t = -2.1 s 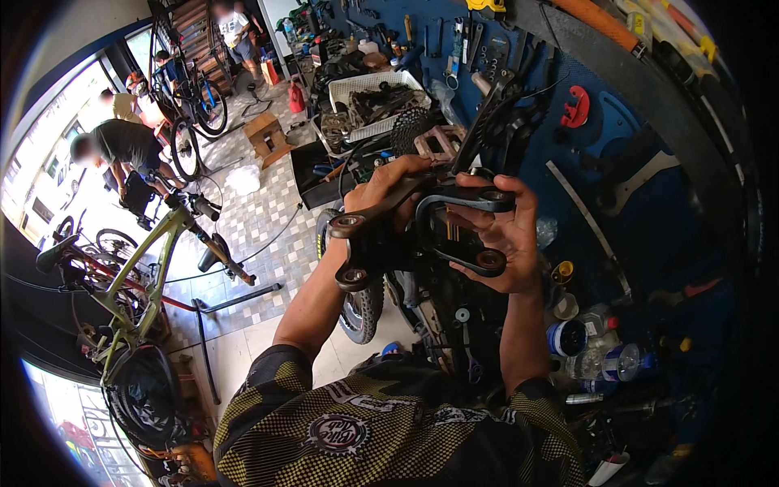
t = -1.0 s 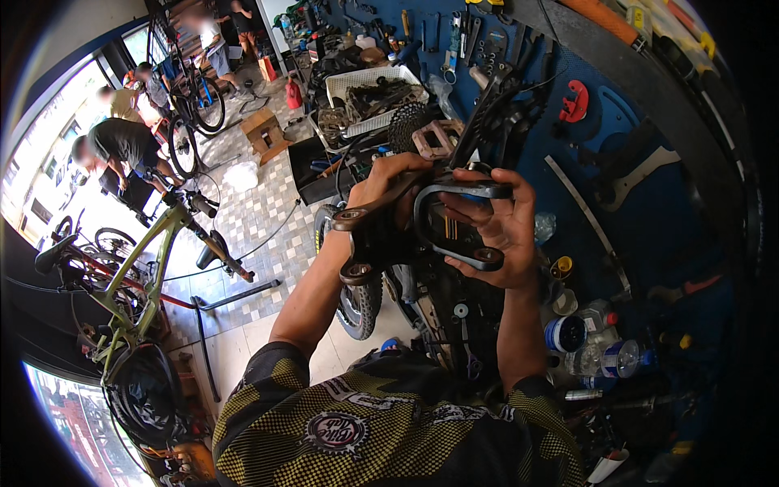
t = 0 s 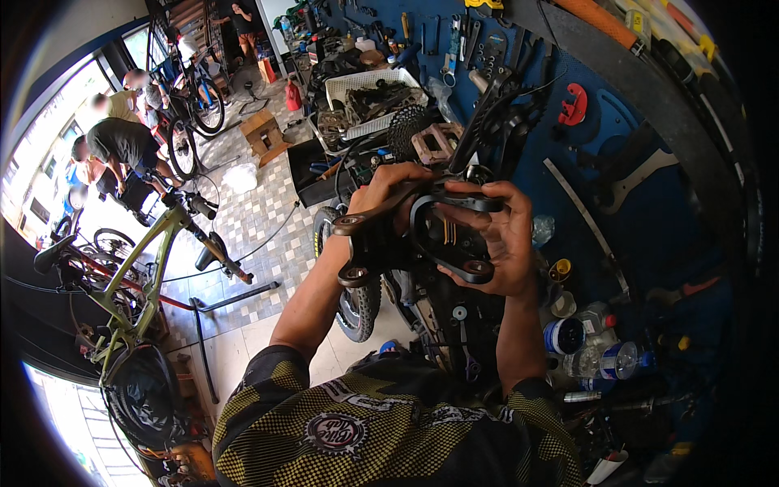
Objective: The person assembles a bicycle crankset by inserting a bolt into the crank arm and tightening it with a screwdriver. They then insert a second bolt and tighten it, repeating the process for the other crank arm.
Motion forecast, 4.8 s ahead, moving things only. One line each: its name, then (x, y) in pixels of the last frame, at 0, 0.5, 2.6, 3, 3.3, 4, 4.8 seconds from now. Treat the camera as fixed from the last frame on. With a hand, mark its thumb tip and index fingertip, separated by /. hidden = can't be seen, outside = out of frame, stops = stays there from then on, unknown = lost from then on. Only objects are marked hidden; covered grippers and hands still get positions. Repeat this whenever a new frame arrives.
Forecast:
dark metal suspension linkage: (407, 225) (410, 239) (414, 233) (411, 230) (410, 230) (410, 236) (411, 258)
left hand: (420, 196)/(415, 173) (424, 223)/(422, 180) (424, 263)/(418, 220) (426, 264)/(418, 213) (426, 265)/(422, 224) (418, 258)/(417, 227) (418, 265)/(425, 251)
right hand: (442, 276)/(484, 183) (443, 287)/(481, 196) (433, 279)/(456, 211) (432, 274)/(458, 208) (432, 274)/(457, 208) (421, 280)/(453, 215) (416, 302)/(455, 251)

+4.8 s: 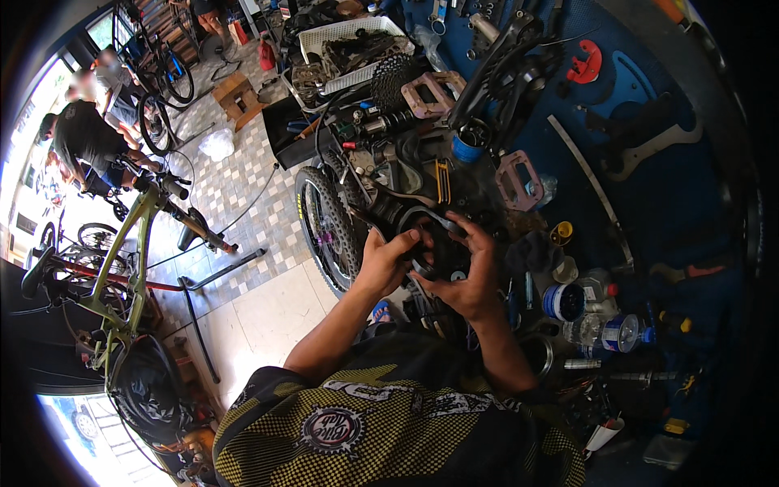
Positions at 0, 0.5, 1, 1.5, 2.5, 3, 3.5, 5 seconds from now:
dark metal suspension linkage: (408, 226) (395, 232) (383, 250) (391, 260) (393, 256) (384, 266) (388, 260) (353, 258)
left hand: (415, 234)/(422, 217) (410, 231)/(413, 223) (395, 258)/(399, 232) (402, 270)/(406, 241) (377, 253)/(401, 236) (368, 263)/(390, 245) (381, 256)/(392, 238) (335, 249)/(355, 238)
right hand: (416, 277)/(458, 219) (413, 283)/(437, 242) (421, 330)/(458, 269) (410, 322)/(434, 276) (414, 298)/(434, 272) (400, 300)/(430, 285) (402, 292)/(433, 281) (492, 264)/(498, 262)

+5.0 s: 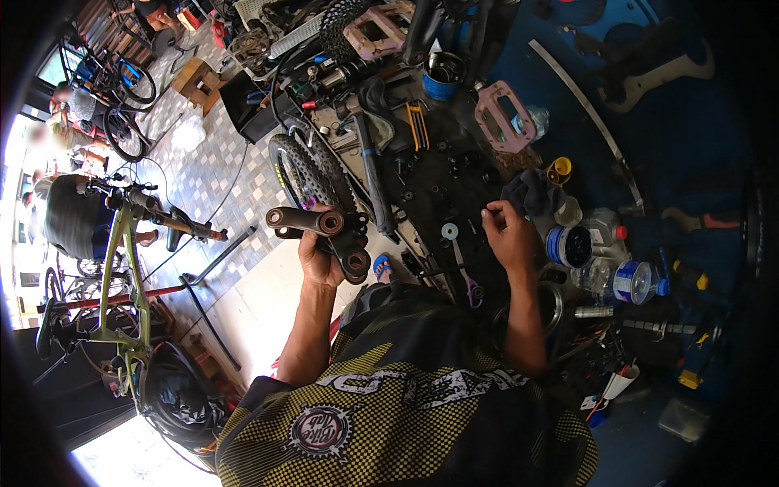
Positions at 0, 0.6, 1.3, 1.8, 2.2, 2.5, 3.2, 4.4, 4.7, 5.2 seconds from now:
dark metal suspension linkage: (326, 231) (329, 230) (335, 231) (340, 235) (337, 236) (335, 236) (335, 239) (339, 240) (340, 239) (352, 234)
left hand: (304, 226)/(325, 208) (313, 226)/(330, 209) (322, 223)/(340, 210) (324, 232)/(340, 213) (324, 232)/(341, 215) (318, 233)/(340, 214) (324, 236)/(336, 218) (322, 237)/(340, 218) (325, 234)/(342, 217) (340, 228)/(357, 214)
right hand: (485, 213)/(492, 209) (474, 214)/(480, 202) (473, 212)/(477, 199) (473, 213)/(477, 202) (478, 213)/(480, 207) (474, 214)/(481, 216) (476, 215)/(479, 209) (480, 205)/(485, 194) (529, 226)/(548, 212) (558, 260)/(574, 248)

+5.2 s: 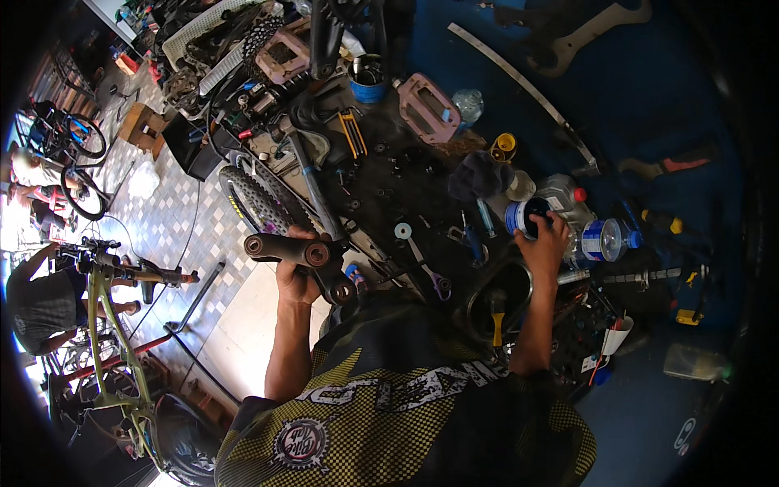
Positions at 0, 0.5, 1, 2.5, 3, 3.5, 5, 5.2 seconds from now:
dark metal suspension linkage: (304, 256) (304, 255) (302, 253) (318, 251) (323, 246) (324, 247) (331, 242) (329, 239)
left hand: (290, 252)/(305, 235) (287, 252)/(302, 233) (287, 249)/(305, 231) (319, 247)/(330, 235) (323, 244)/(331, 228) (331, 244)/(333, 226) (332, 227)/(348, 221) (326, 226)/(341, 218)
right hand: (521, 234)/(534, 220) (523, 232)/(532, 224) (520, 233)/(530, 224) (389, 260)/(353, 250) (411, 257)/(366, 235) (412, 260)/(362, 240) (405, 249)/(364, 240) (408, 246)/(372, 223)

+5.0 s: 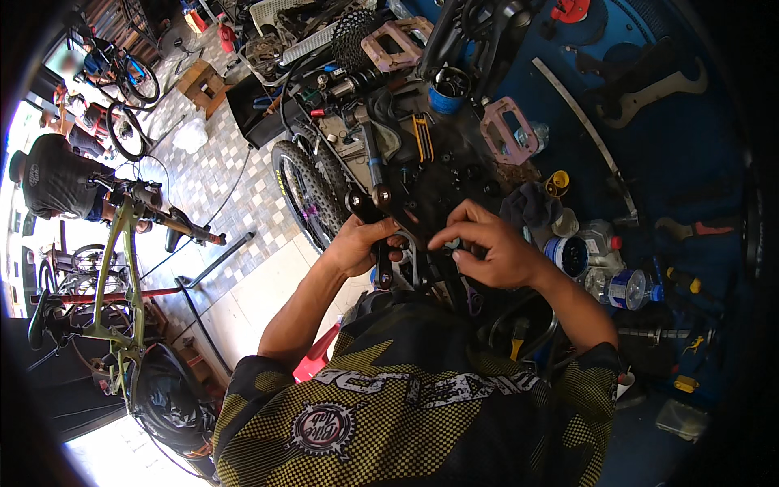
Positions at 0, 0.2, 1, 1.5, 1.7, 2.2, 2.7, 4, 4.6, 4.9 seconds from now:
dark metal suspension linkage: (392, 231) (390, 228) (391, 236) (384, 235) (388, 236) (384, 237) (369, 243) (357, 250) stops
short black pivot bolt: hidden hidden hidden hidden hidden hidden (469, 178) (452, 185) (453, 197) (504, 201)
left hand: (397, 217)/(412, 216) (391, 215)/(405, 211) (393, 234)/(403, 226) (389, 236)/(397, 221) (391, 236)/(398, 218) (384, 232)/(392, 223) (359, 237)/(375, 231) (347, 241)/(367, 233) (351, 233)/(371, 225) (346, 237)/(366, 229)
right hand: (462, 253)/(430, 235) (466, 250)/(440, 221) (451, 262)/(427, 246) (480, 254)/(436, 237) (452, 276)/(424, 243) (448, 271)/(420, 246) (463, 179)/(470, 159) (442, 188)/(456, 174) (447, 203)/(455, 182) (498, 212)/(505, 186)

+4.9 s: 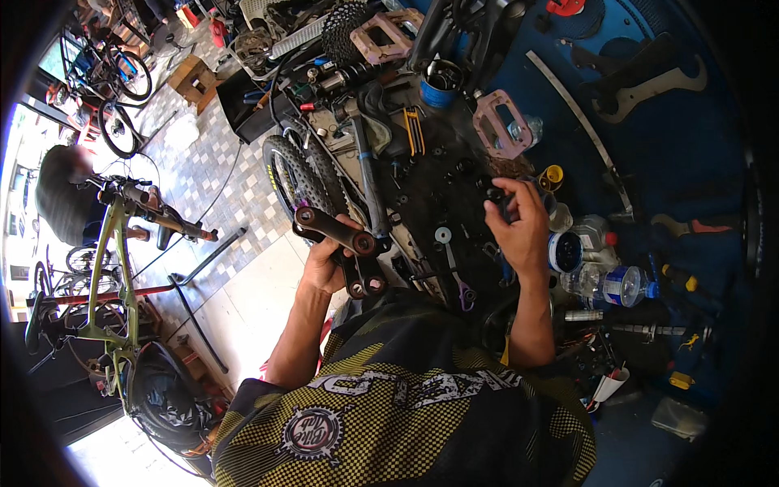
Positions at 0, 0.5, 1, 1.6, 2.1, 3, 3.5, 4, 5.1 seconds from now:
dark metal suspension linkage: (346, 241) (348, 242) (350, 243) (352, 242) (351, 241) (356, 246) (359, 245) stops
short black pivot bolt: (497, 196) (517, 191) (502, 190) (496, 191) (493, 191) (494, 196) (493, 197) (492, 199) (488, 194)
left hand: (335, 233)/(355, 225) (339, 233)/(360, 226) (340, 235)/(360, 227) (342, 236)/(362, 228) (341, 234)/(362, 226) (346, 240)/(366, 231) (354, 242)/(371, 233) stops
right hand: (490, 207)/(497, 180) (514, 202)/(523, 181) (503, 201)/(511, 176) (496, 202)/(504, 176) (493, 205)/(503, 178) (493, 208)/(502, 181) (493, 209)/(501, 182) (490, 213)/(499, 185) (487, 208)/(494, 182)

